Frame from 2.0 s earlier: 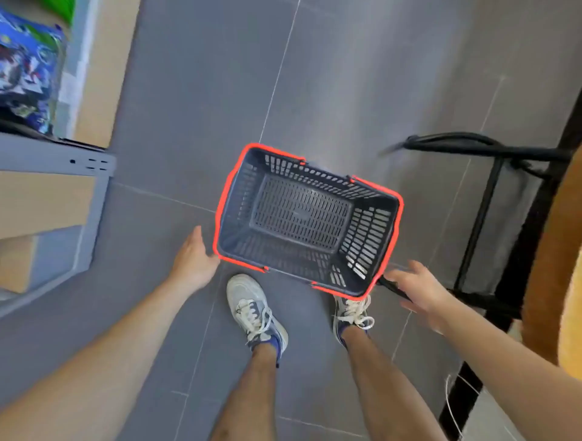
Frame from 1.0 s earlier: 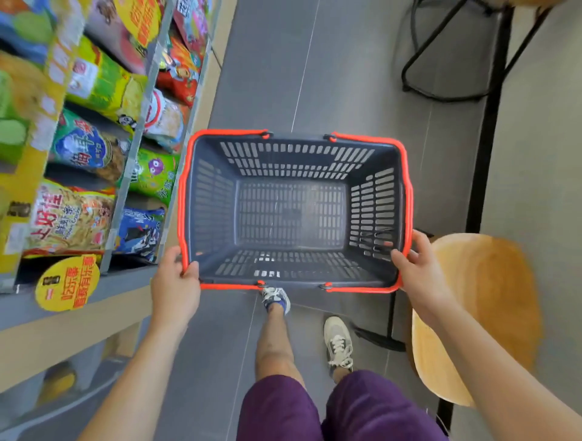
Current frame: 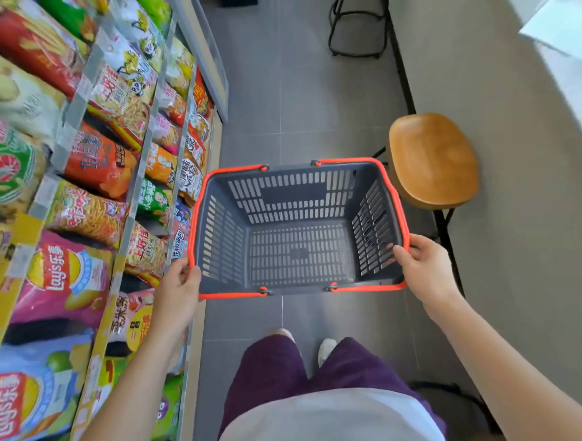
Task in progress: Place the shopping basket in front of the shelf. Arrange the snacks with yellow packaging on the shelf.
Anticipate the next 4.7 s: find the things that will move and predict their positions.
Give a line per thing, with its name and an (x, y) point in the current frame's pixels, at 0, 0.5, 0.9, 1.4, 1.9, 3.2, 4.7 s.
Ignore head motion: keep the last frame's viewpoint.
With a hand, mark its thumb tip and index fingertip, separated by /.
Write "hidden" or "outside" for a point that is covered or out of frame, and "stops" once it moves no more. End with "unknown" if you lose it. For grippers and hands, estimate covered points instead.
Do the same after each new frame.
gray shopping basket with red handles: (298, 230) (274, 112) (278, 49) (261, 17) (240, 24) (234, 129) hidden
left hand: (197, 264)/(204, 259) (190, 133)/(194, 132) (212, 77)/(204, 71) (226, 56)/(224, 46) (240, 61)/(235, 60) (252, 153)/(246, 156) outside
right hand: (397, 246)/(391, 238) (348, 104)/(346, 107) (341, 24)/(338, 21) outside outside (250, 100)/(247, 105) outside

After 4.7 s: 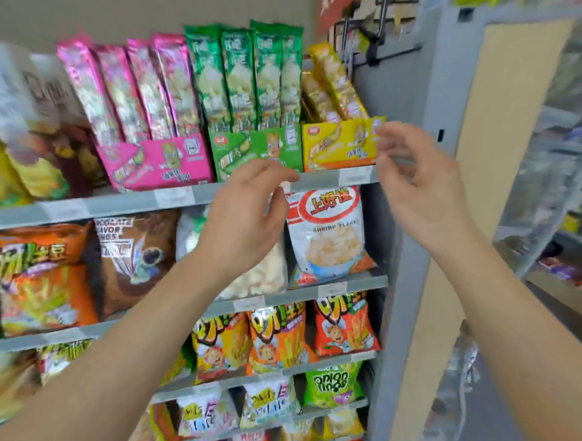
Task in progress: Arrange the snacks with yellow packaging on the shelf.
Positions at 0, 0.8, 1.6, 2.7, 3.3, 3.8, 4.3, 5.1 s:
long yellow snack pack: (341, 89) (342, 86) outside (356, 155) (354, 149) (352, 129) (344, 110) (349, 117)
left hand: (274, 191)/(291, 178) (336, 127)/(318, 135) (335, 115)/(329, 117) (338, 54)/(351, 76) (329, 71)/(347, 76) (352, 119)/(356, 118) (354, 114)/(350, 114) (360, 120)/(347, 109)
right hand: (384, 159)/(373, 131) (336, 110)/(356, 97) (370, 51)/(391, 24) (367, 164)/(339, 189) (349, 180)/(345, 166) (342, 184)/(361, 148) (344, 189)/(364, 148) (336, 190)/(368, 160)

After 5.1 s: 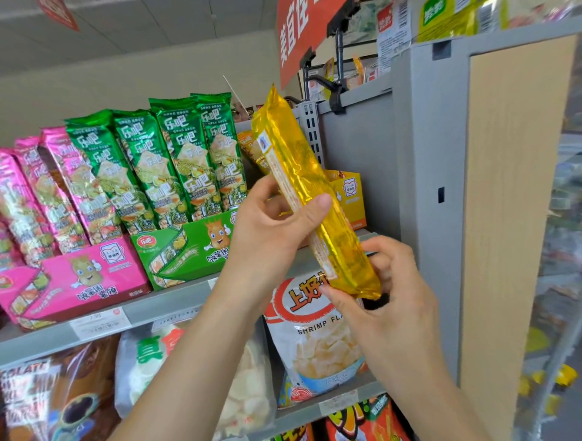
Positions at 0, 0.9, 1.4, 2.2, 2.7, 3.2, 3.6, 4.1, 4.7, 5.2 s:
long yellow snack pack: (312, 198) (291, 64) (333, 63) (326, 115) (307, 134) (309, 156) (304, 132) (306, 133) (309, 133) (285, 91)
long yellow snack pack: (284, 119) (284, 119) (284, 119) (270, 130) (266, 127) (262, 130) (266, 125) outside outside outside
left hand: (328, 199)/(312, 180) (305, 16)/outside (277, 97)/(304, 79) (295, 171)/(297, 172) (292, 173)/(304, 172) (292, 167)/(293, 159) (303, 153)/(296, 169) (273, 76)/(227, 13) (259, 71)/outside (292, 123)/(263, 82)
right hand: (314, 291)/(351, 246) (284, 159)/(307, 140) (318, 132)/(335, 128) (330, 164)/(341, 160) (319, 173)/(335, 168) (328, 174)/(327, 167) (319, 163)/(321, 140) (294, 129)/(301, 116) (290, 129)/(312, 107) (283, 50)/outside

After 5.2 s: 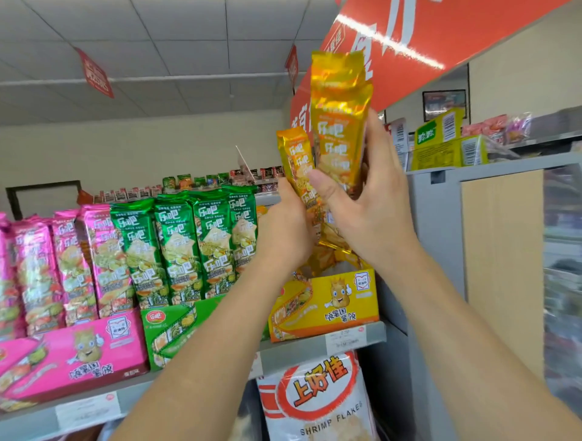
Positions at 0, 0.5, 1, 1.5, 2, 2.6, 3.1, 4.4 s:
long yellow snack pack: (303, 186) (327, 210) hidden hidden hidden hidden (334, 221) (334, 221)
long yellow snack pack: (341, 177) (362, 180) (342, 176) (332, 203) (346, 249) (368, 285) (326, 375) (195, 356)
long yellow snack pack: (337, 77) (346, 137) (321, 160) (301, 178) (290, 218) (298, 240) (305, 256) (305, 256)
left hand: (306, 212)/(283, 175) (325, 237)/(320, 228) (305, 244)/(309, 239) (312, 214)/(302, 183) (297, 223)/(298, 179) (304, 231)/(321, 223) (267, 244)/(285, 222) (191, 342)/(225, 346)
right hand: (310, 168)/(356, 112) (335, 172)/(365, 126) (318, 161)/(335, 133) (315, 171)/(314, 161) (320, 213)/(321, 198) (340, 240)/(334, 221) (332, 358)/(289, 403) outside

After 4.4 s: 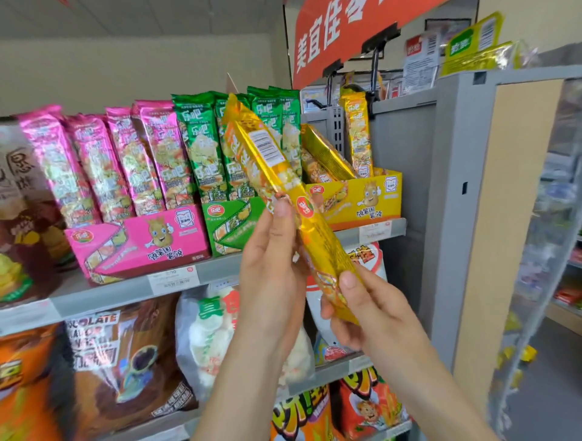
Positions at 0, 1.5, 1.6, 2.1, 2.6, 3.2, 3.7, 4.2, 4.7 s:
long yellow snack pack: (296, 209) (329, 180) (350, 173) (390, 56) (409, 42) (376, 122) (372, 135) (362, 137) hidden
long yellow snack pack: (329, 159) (329, 159) (329, 159) (329, 159) (329, 159) (329, 159) (353, 129) (346, 119) (369, 115)
left hand: (292, 199)/(312, 207) (343, 231)/(349, 205) (351, 229)/(356, 200) (386, 130)/(381, 101) (362, 126)/(333, 96) (345, 132)/(352, 87) (371, 143)/(348, 111) (361, 140)/(341, 109) (377, 93)/(359, 87)
right hand: (341, 275)/(317, 282) (371, 296)/(383, 266) (382, 294)/(384, 238) (389, 155)/(390, 118) (371, 36)/outside (358, 126)/(374, 86) (361, 149)/(373, 122) (355, 143)/(363, 140) (397, 143)/(364, 152)

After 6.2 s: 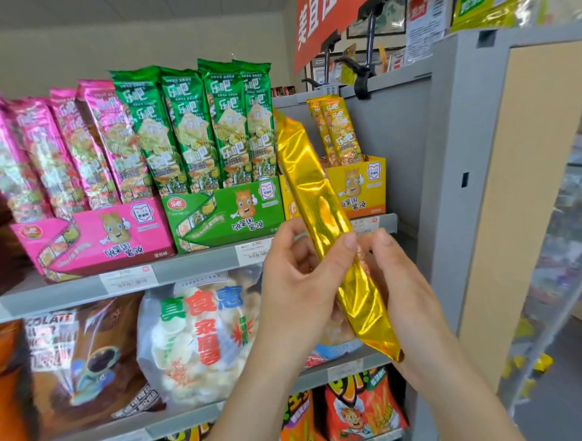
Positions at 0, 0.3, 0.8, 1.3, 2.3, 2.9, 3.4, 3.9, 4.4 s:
long yellow snack pack: (335, 236) (297, 215) (309, 189) (317, 198) (351, 189) (346, 13) (322, 84) (306, 129) (311, 143)
left hand: (355, 238)/(340, 225) (311, 220)/(311, 213) (371, 255)/(335, 211) (366, 250)/(331, 210) (400, 216)/(378, 193) (373, 52)/(357, 24) (330, 98)/(301, 56) (314, 150)/(316, 135) (303, 150)/(303, 151)
right hand: (367, 239)/(332, 247) (357, 319)/(339, 260) (349, 307)/(367, 258) (383, 294)/(382, 290) (361, 280)/(386, 240) (331, 124)/(370, 88) (340, 164)/(351, 147) (335, 166)/(344, 157) (340, 156)/(341, 173)

